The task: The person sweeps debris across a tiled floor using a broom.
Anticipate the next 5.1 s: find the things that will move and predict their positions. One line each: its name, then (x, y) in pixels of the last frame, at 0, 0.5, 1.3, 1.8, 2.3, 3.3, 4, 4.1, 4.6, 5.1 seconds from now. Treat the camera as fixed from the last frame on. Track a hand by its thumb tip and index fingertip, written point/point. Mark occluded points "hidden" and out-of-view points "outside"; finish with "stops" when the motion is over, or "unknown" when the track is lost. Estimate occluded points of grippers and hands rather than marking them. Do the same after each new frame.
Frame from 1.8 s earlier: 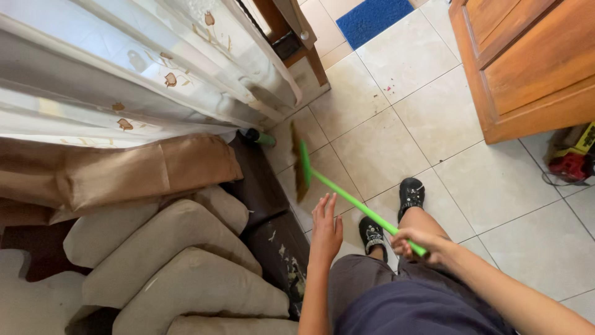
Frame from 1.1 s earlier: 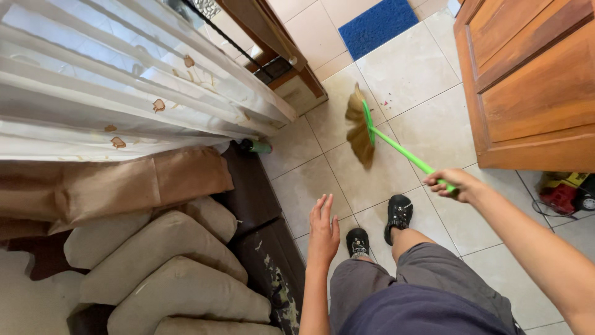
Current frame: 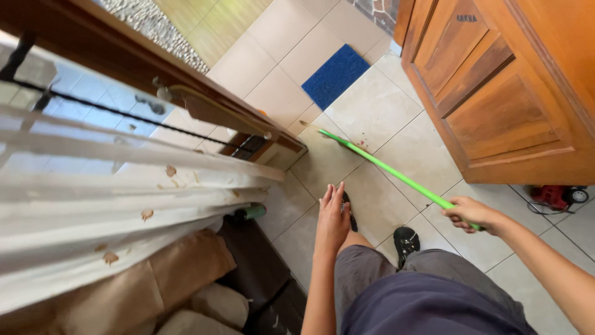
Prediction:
green-handled broom: (389, 169) (403, 160) (305, 105) (342, 140) (307, 106) (312, 77) (332, 63) (327, 54) (365, 25) outside
left hand: (347, 205)/(341, 183) (286, 163)/(285, 140) (248, 148)/(251, 131) (249, 150)/(253, 133) (247, 147)/(252, 130) (246, 127)/(249, 110) (281, 106)/(279, 88) (283, 102)/(280, 85) (293, 61)/(289, 47) (303, 30)/(295, 15)
right hand: (441, 213)/(450, 216) (397, 225)/(400, 228) (327, 156)/(335, 161) (318, 179)/(320, 181) (332, 155)/(333, 157) (343, 123)/(353, 127) (352, 95)/(361, 91) (364, 84)/(371, 83) (363, 71)/(365, 70) (359, 5)/(363, 2)

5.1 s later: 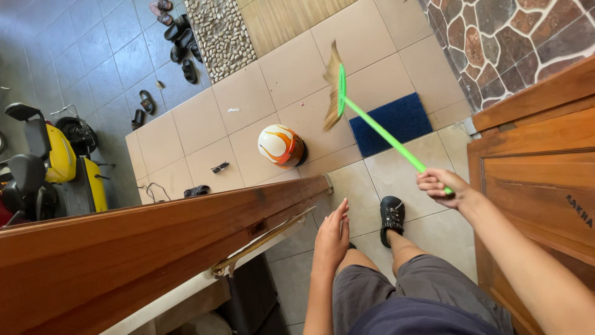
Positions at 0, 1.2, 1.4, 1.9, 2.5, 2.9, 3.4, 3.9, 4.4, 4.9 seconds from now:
green-handled broom: (379, 131) (415, 109) (389, 102) (408, 75) (379, 9) outside (290, 3) (268, 10) outside (309, 0)
white helmet with orange flames: (282, 146) (282, 146) (282, 146) (282, 146) (282, 146) (282, 146) (272, 31) (237, 6) outside outside
left hand: (346, 221)/(345, 199) (382, 157)/(375, 136) (390, 140)/(384, 119) (380, 94)/(372, 77) (350, 32)/(341, 19) outside (248, 7)/outside outside outside outside
right hand: (422, 176)/(428, 177) (424, 157)/(433, 156) (424, 132)/(435, 127) (418, 128)/(424, 126) (426, 36)/(431, 31) outside outside outside outside outside

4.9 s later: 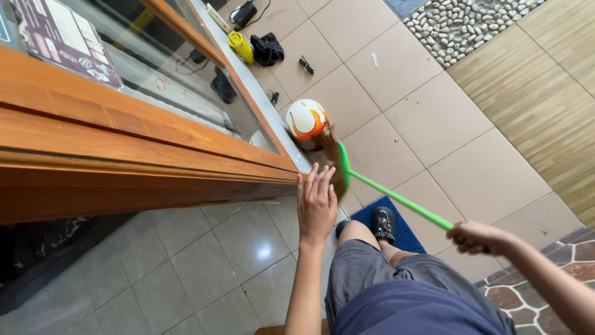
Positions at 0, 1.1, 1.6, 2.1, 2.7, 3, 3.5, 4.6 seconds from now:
green-handled broom: (381, 190) (402, 151) (453, 167) (459, 205) (468, 195) (464, 231) (386, 124) (358, 117)
left hand: (331, 186)/(333, 168) (346, 187)/(347, 157) (345, 179)/(347, 148) (342, 177)/(350, 148) (328, 136)/(338, 108) (332, 120)/(345, 94) (327, 108)/(343, 83) (313, 102)/(322, 74)
right hand: (450, 235)/(451, 238) (444, 204)/(447, 199) (485, 262)/(495, 263) (432, 237)/(433, 242) (458, 278)/(457, 278) (414, 251)/(420, 249) (368, 159)/(372, 162) (333, 155)/(342, 156)

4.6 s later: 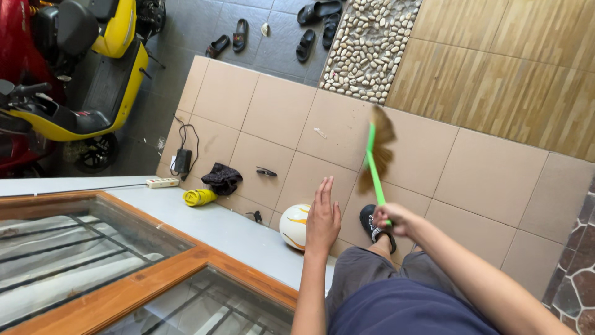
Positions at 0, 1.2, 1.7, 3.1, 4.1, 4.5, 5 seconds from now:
green-handled broom: (373, 167) (458, 161) (414, 118) (405, 52) (369, 63) (395, 82) (371, 60)
left hand: (336, 203)/(329, 177) (353, 196)/(351, 167) (390, 169)/(391, 139) (384, 115)/(376, 90) (335, 79)/(331, 50) stops
right hand: (374, 214)/(383, 211) (431, 212)/(435, 200) (465, 174)/(468, 173) (469, 107)/(466, 106) (432, 110)/(429, 107) (407, 126)/(411, 133) (437, 101)/(435, 101)

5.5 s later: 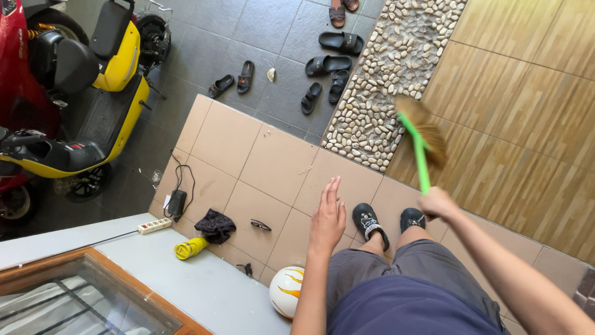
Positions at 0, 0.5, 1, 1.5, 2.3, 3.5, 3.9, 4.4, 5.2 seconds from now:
green-handled broom: (420, 156) (355, 151) (450, 163) (358, 158) (359, 173) (307, 155) (346, 164) (298, 178) (318, 230)
left hand: (341, 202)/(337, 176) (337, 201)/(332, 173) (344, 206)/(337, 178) (349, 211)/(344, 186) (344, 214)/(339, 190) (305, 236)/(293, 213) (302, 240)/(291, 219) (302, 247)/(290, 225) (288, 267)/(273, 249)
right hand: (420, 202)/(425, 208) (418, 203)/(412, 196) (449, 209)/(450, 215) (421, 200)/(419, 196) (388, 221)/(388, 218) (362, 195)/(358, 190) (403, 236)/(407, 223) (356, 220)/(354, 207) (373, 212)/(375, 215)

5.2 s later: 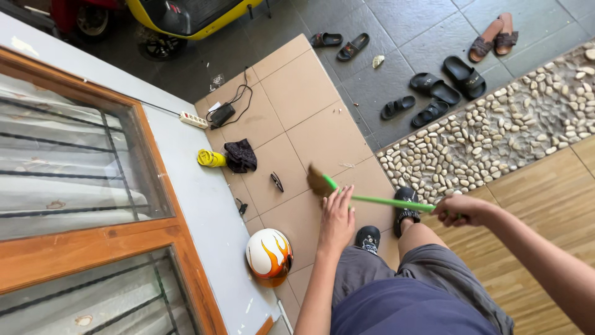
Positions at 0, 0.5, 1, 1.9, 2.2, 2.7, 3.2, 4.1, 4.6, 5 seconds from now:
green-handled broom: (367, 199) (369, 151) (332, 183) (338, 166) (376, 147) (364, 117) (365, 144) (289, 130) (339, 40) (303, 29)
left hand: (353, 209)/(350, 185) (348, 215)/(343, 194) (334, 204)/(327, 183) (350, 182)/(344, 161) (347, 189)/(338, 168) (349, 181)/(341, 165) (352, 164)/(346, 147) (308, 111)/(300, 95) (281, 72)/(273, 57) (294, 52)/(288, 35)
right hand: (435, 214)/(433, 217) (414, 205)/(415, 201) (376, 195)/(378, 197) (389, 189)/(387, 191) (419, 163)/(421, 165) (401, 179)/(399, 176) (411, 167)/(410, 170) (334, 141)/(336, 141) (362, 87)/(364, 91) (335, 90)/(334, 89)

